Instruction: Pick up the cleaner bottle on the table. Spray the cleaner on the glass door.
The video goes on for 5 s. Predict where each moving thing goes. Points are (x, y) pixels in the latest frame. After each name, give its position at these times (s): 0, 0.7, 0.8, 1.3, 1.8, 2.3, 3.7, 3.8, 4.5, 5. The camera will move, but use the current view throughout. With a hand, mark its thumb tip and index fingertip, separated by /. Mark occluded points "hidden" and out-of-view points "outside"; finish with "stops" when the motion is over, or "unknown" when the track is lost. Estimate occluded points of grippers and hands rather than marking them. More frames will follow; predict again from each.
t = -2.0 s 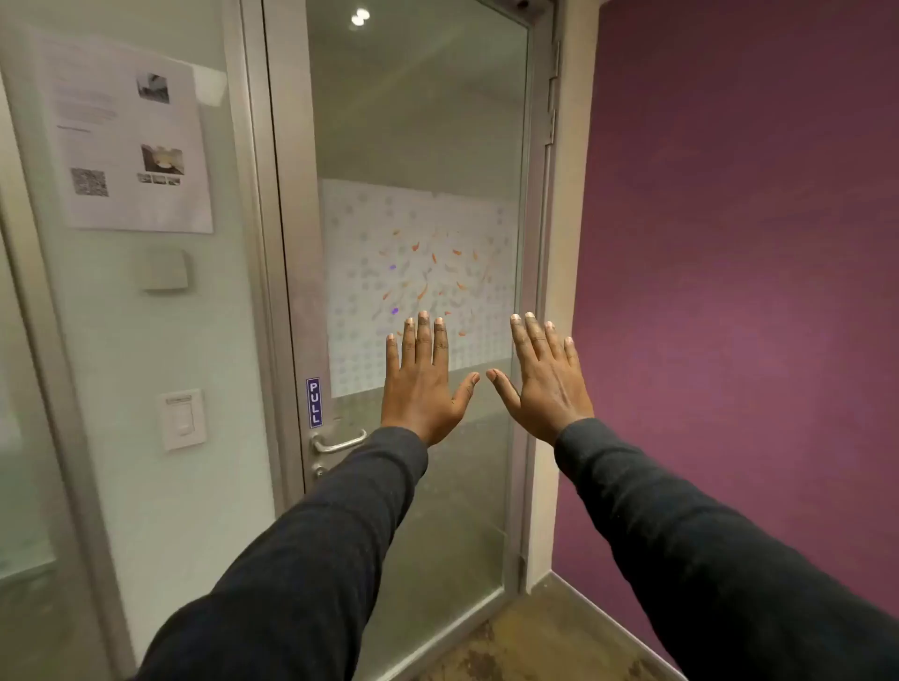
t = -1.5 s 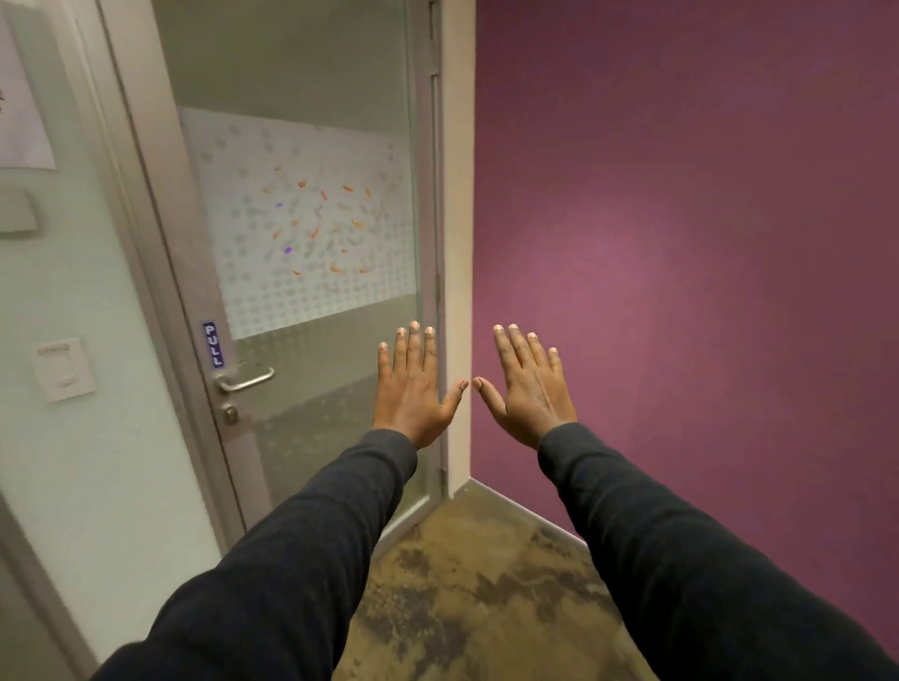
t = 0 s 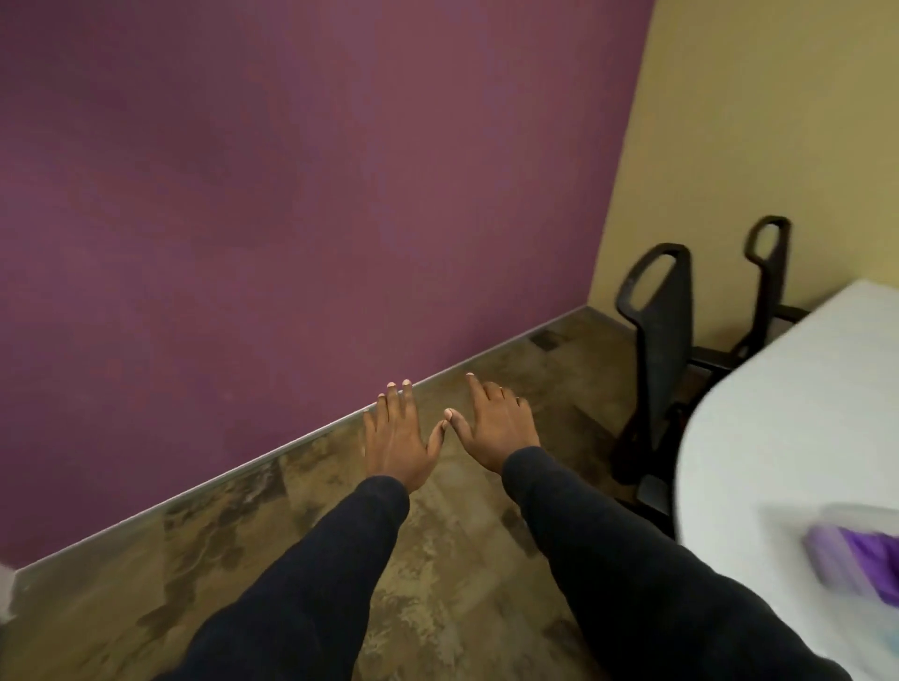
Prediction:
spray bottle with blue nozzle: hidden outside outside outside outside outside (625, 487) (568, 475) (242, 437) (64, 437)
left hand: (442, 418)/(404, 381) (784, 503)/(739, 446) (818, 523)/(775, 463) outside/(891, 558) outside/(885, 582) outside/(883, 582) (571, 453)/(551, 452) (518, 442)/(501, 439) (187, 438)/(174, 452) outside
right hand: (450, 408)/(474, 376) (803, 503)/(820, 520) (841, 521)/(852, 545) outside outside outside (611, 426)/(619, 445) (555, 419)/(564, 436) (203, 405)/(215, 411) outside/(14, 424)

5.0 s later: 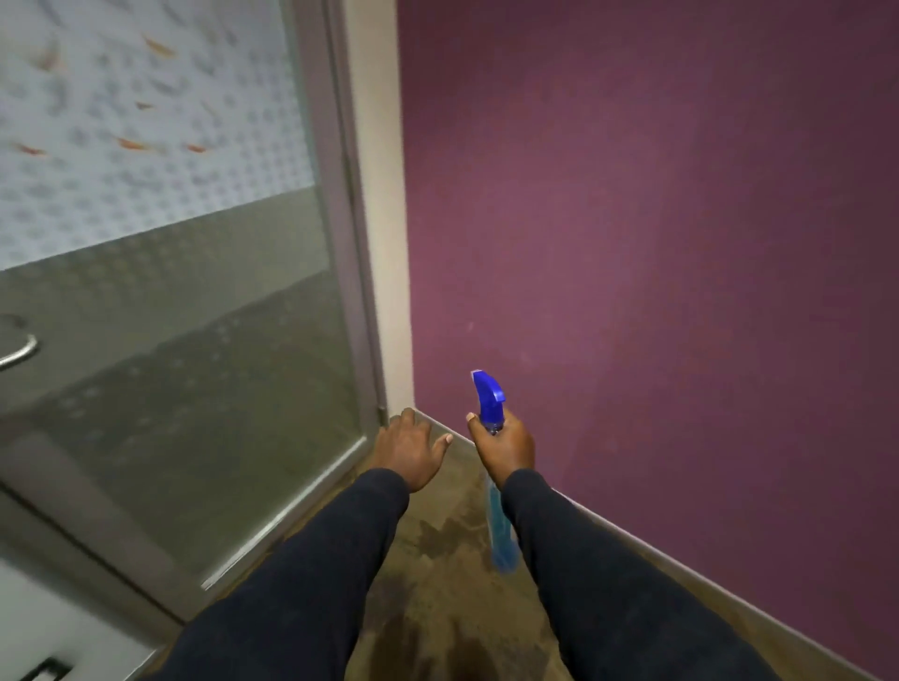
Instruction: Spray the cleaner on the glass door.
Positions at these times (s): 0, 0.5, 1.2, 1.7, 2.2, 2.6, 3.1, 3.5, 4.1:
spray bottle with blue nozzle: (497, 475) (339, 368) (127, 88) (161, 5) (241, 64) (199, 129) (302, 174) (298, 226) (359, 289)
left hand: (446, 434)/(424, 430) (285, 351)/(264, 360) (35, 99)/outside (5, 42)/outside (34, 60)/outside (76, 88)/(27, 87) (140, 136)/(96, 141) (177, 172)/(137, 178) (268, 241)/(237, 252)
right hand: (471, 418)/(482, 433) (303, 322)/(318, 334) outside outside outside (111, 27)/(140, 54) (250, 93)/(264, 116) (249, 152)/(270, 173) (320, 221)/(332, 235)

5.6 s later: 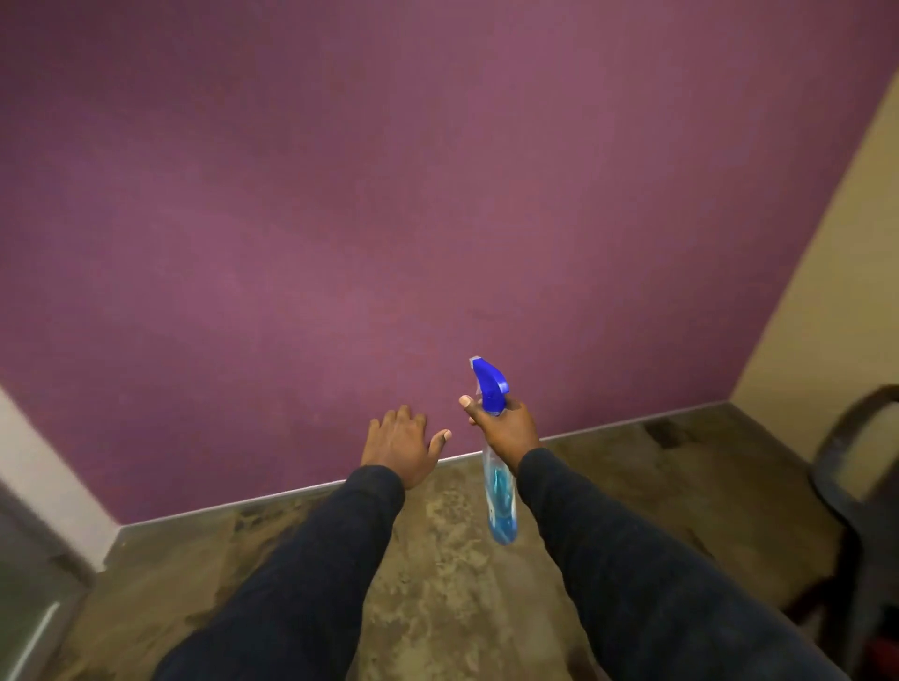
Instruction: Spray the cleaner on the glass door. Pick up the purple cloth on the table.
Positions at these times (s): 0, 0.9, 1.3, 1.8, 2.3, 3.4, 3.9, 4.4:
spray bottle with blue nozzle: (496, 454) outside outside hidden hidden hidden hidden hidden
left hand: (444, 430)/(420, 431) outside/(808, 638) outside outside outside outside outside outside
right hand: (463, 400)/(474, 412) outside outside unknown

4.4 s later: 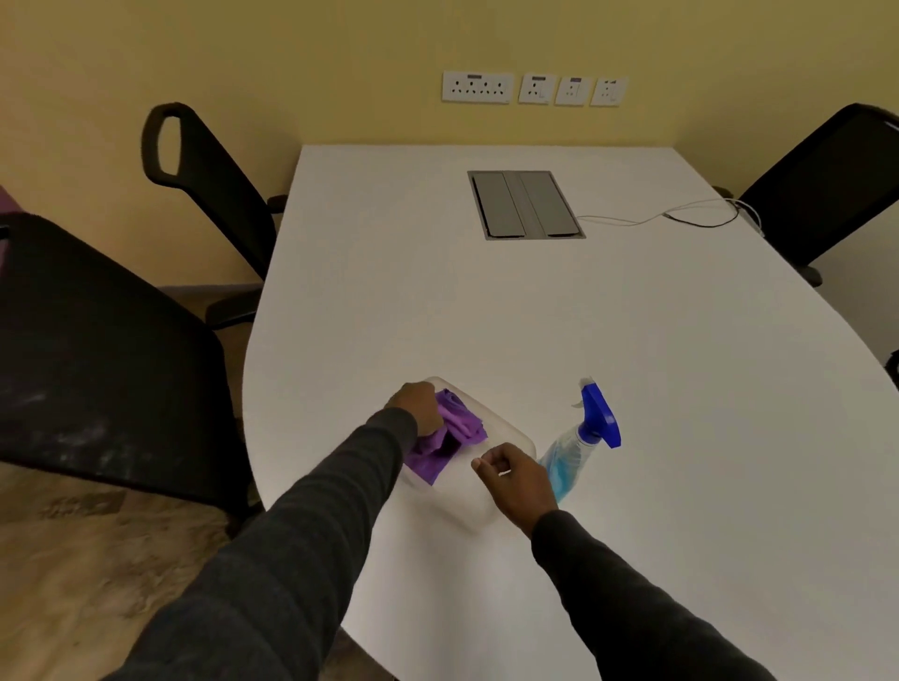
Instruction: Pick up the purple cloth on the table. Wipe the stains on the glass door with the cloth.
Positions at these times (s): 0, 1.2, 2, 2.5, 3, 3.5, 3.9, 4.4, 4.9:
purple cloth: (442, 435) outside hidden hidden hidden hidden hidden hidden hidden
left hand: (435, 417)/(429, 407) outside unknown
right hand: (473, 457)/(482, 462) outside unknown

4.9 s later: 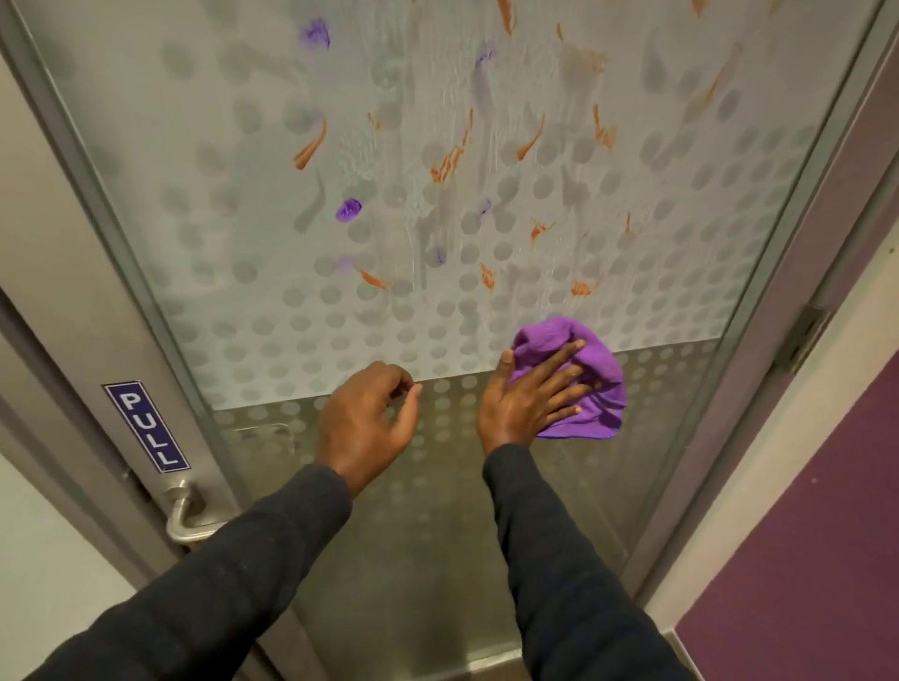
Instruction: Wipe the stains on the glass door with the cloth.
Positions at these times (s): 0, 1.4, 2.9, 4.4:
purple cloth: (567, 379) (436, 364) (595, 310) (394, 338)
left hand: (412, 388)/(407, 395) (290, 313)/(279, 243) (292, 314)/(278, 242) (285, 311)/(276, 241)
right hand: (516, 344)/(574, 348) (376, 350)/(434, 331) (555, 261)/(589, 264) (310, 312)/(384, 281)

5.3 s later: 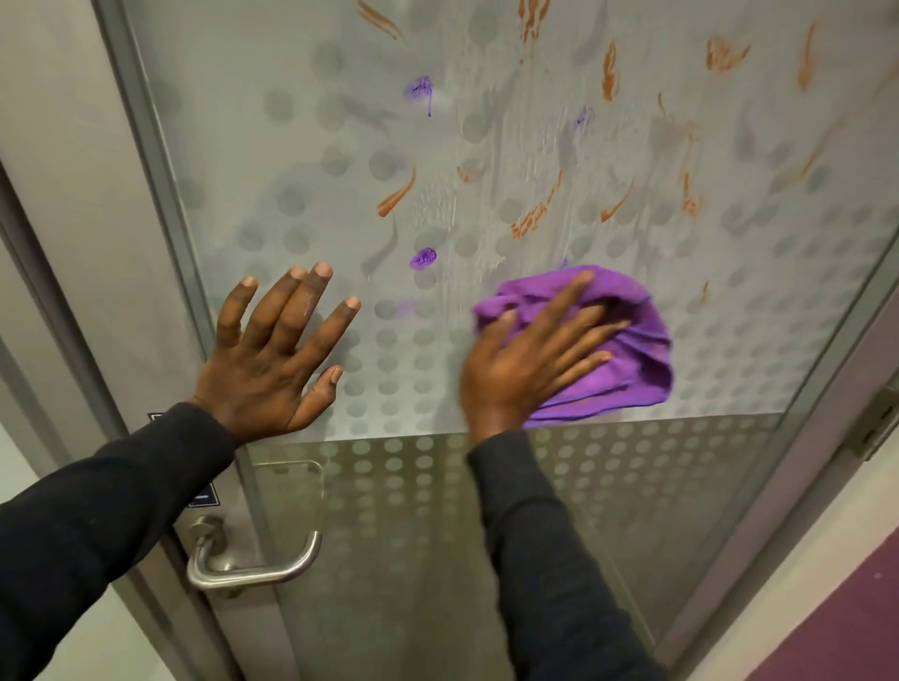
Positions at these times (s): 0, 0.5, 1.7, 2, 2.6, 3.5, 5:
purple cloth: (580, 345) (563, 351) (550, 335) (477, 357) (508, 337) (542, 245) (468, 204)
left hand: (336, 352)/(345, 285) (339, 352)/(347, 285) (340, 355)/(346, 285) (341, 356)/(345, 285) (337, 351)/(337, 277) (338, 359)/(342, 286) (289, 185)/(258, 61)
right hand: (511, 308)/(582, 288) (496, 311)/(569, 295) (465, 299)/(553, 276) (379, 324)/(466, 289) (414, 345)/(459, 283) (437, 242)/(507, 163) (375, 192)/(426, 101)

